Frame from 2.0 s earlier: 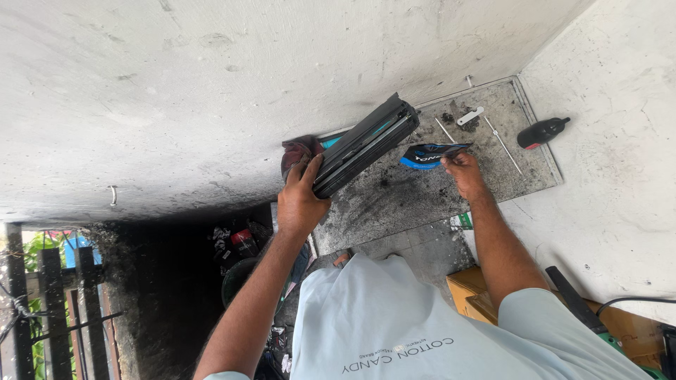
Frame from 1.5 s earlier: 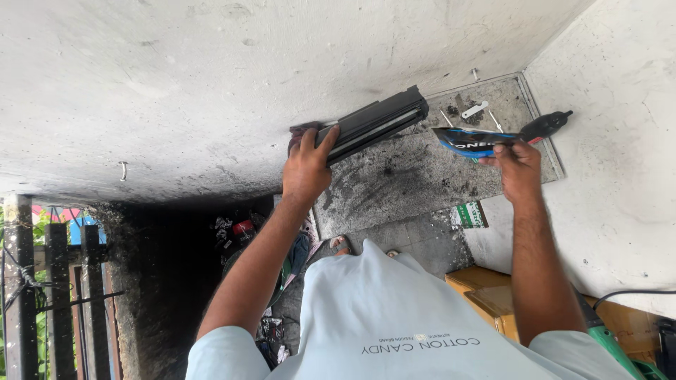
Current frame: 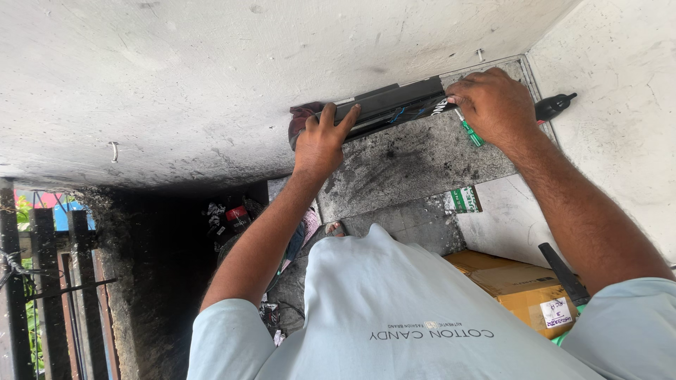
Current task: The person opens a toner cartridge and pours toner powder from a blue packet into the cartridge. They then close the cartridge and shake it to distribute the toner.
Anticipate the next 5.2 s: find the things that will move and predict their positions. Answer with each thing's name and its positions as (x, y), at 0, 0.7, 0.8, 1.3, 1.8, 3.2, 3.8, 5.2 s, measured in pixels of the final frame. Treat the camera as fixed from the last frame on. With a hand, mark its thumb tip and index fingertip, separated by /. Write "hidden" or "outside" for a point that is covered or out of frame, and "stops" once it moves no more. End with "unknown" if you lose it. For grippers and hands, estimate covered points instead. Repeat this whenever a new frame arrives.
black toner cartridge: (380, 107) (380, 104) (380, 103) (380, 101) (381, 99) (383, 94) (384, 94) (389, 93)
blue and black toner packet: (433, 107) (433, 103) (434, 102) (438, 98) (441, 96) (444, 88) (443, 90) (419, 97)
left hand: (329, 135)/(358, 106) (329, 133)/(358, 104) (328, 133)/(358, 104) (329, 134)/(357, 103) (330, 130)/(358, 102) (329, 129)/(358, 100) (333, 127)/(359, 99) (341, 125)/(366, 96)
right hand: (455, 102)/(452, 96) (451, 95)/(450, 86) (451, 94)/(450, 84) (454, 90)/(454, 80) (457, 88)/(457, 79) (463, 86)/(459, 73) (461, 84)/(458, 71) (441, 89)/(437, 77)

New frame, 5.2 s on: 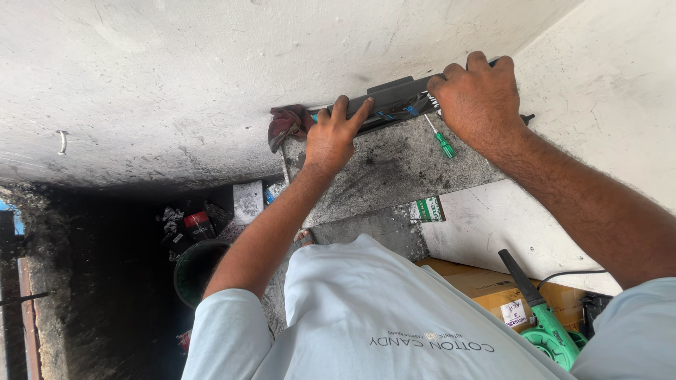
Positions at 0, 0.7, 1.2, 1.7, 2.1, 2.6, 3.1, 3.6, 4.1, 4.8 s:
blue and black toner packet: (427, 102) (419, 103) stops
right hand: (449, 96)/(446, 85) (439, 96)/(436, 81) (437, 96)/(436, 82) (439, 99)/(436, 82) (435, 98)/(436, 83) (431, 96)/(435, 83) (431, 94)/(432, 82) (433, 96)/(434, 80) stops

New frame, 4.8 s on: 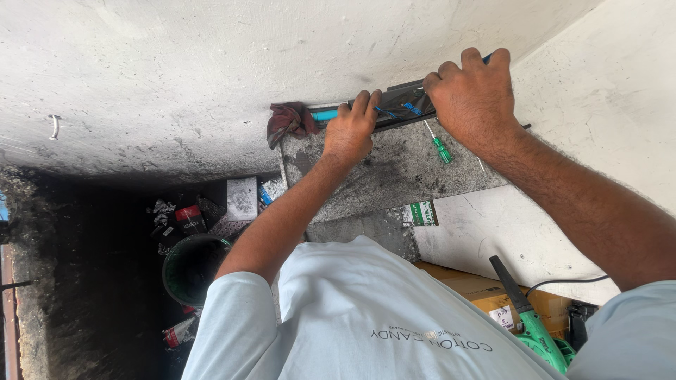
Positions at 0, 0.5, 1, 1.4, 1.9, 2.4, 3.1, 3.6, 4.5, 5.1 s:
blue and black toner packet: (423, 101) (426, 104) (432, 104) (437, 103) (441, 100) (442, 100) (444, 94) (441, 93) (447, 89) (472, 87)
right hand: (440, 94)/(446, 82) (448, 90)/(447, 80) (444, 95)/(447, 87) (476, 86)/(476, 61) (470, 85)/(471, 73) (468, 95)/(473, 74) (472, 77)/(477, 72) (471, 76)/(477, 74) (479, 72)/(486, 73) (514, 68)/(520, 66)

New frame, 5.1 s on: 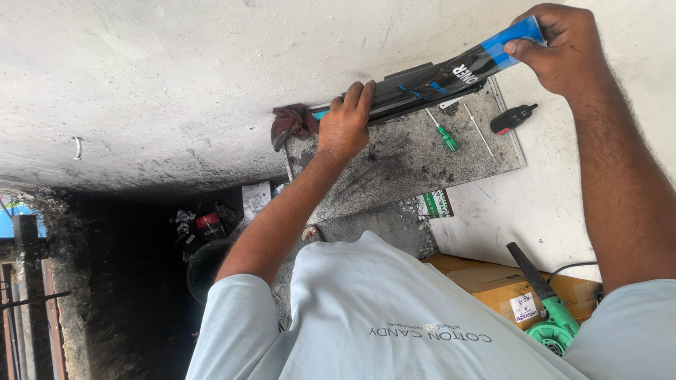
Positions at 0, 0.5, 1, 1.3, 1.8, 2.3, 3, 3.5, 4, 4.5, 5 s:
blue and black toner packet: (466, 72) (472, 71) (470, 73) (474, 70) (477, 69) (477, 71) (482, 68) (481, 67) stops
right hand: (508, 48)/(515, 45) (513, 45)/(522, 45) (512, 45)/(518, 44) (517, 41)/(524, 41) (518, 40)/(526, 41) (520, 39)/(527, 42) (527, 36)/(531, 39) (525, 35)/(530, 37) (517, 39)/(524, 40) stops

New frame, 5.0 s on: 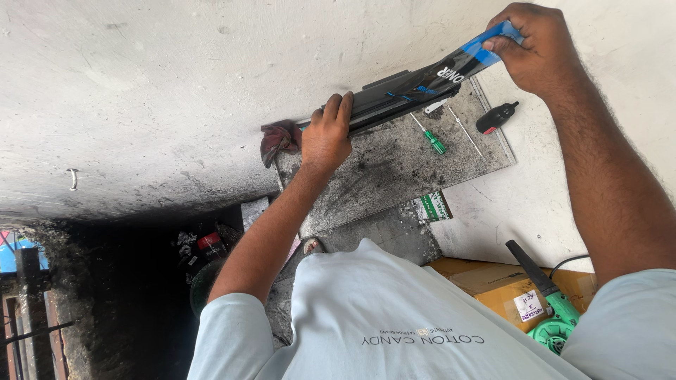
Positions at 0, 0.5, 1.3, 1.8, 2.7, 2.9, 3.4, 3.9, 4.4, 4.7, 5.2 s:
blue and black toner packet: (450, 73) (460, 71) (468, 73) (450, 78) (413, 92) stops
right hand: (487, 42)/(494, 42) (501, 42)/(508, 43) (514, 44)/(524, 50) (494, 48)/(503, 52) (444, 68)/(451, 63) (441, 70)/(448, 67) (442, 69)/(448, 67) (446, 66)/(450, 66) (443, 63)/(449, 60) (442, 62)/(448, 61) (437, 64)/(443, 62)

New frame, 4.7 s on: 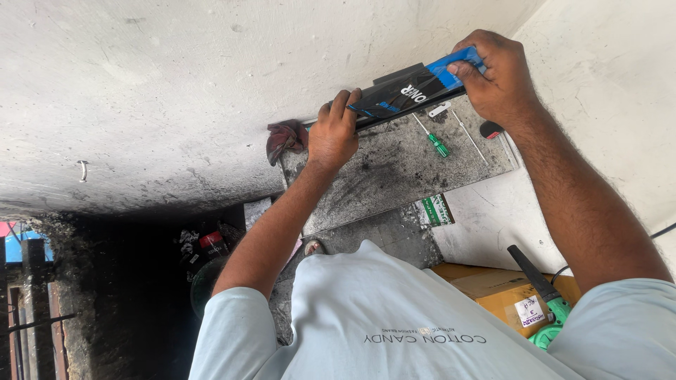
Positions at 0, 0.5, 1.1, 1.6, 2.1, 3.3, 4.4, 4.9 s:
black toner cartridge: (400, 82) (401, 83) (400, 82) (399, 83) (398, 81) (397, 84) (392, 105) (392, 108)
blue and black toner packet: (417, 91) (413, 93) (413, 93) (414, 92) (414, 91) (431, 85) (477, 128) (433, 159)
left hand: (344, 123)/(356, 89) (345, 127)/(356, 91) (345, 129)/(354, 91) (342, 128)/(354, 92) (342, 128)/(354, 90) (340, 128)/(352, 90) (339, 150)/(344, 108) (342, 155)/(344, 114)
right hand: (447, 64)/(453, 63) (442, 67)/(448, 65) (441, 67)/(446, 64) (442, 67)/(447, 64) (446, 62)/(451, 62) (465, 59)/(474, 62) (488, 146)/(483, 132) (452, 162)/(452, 156)

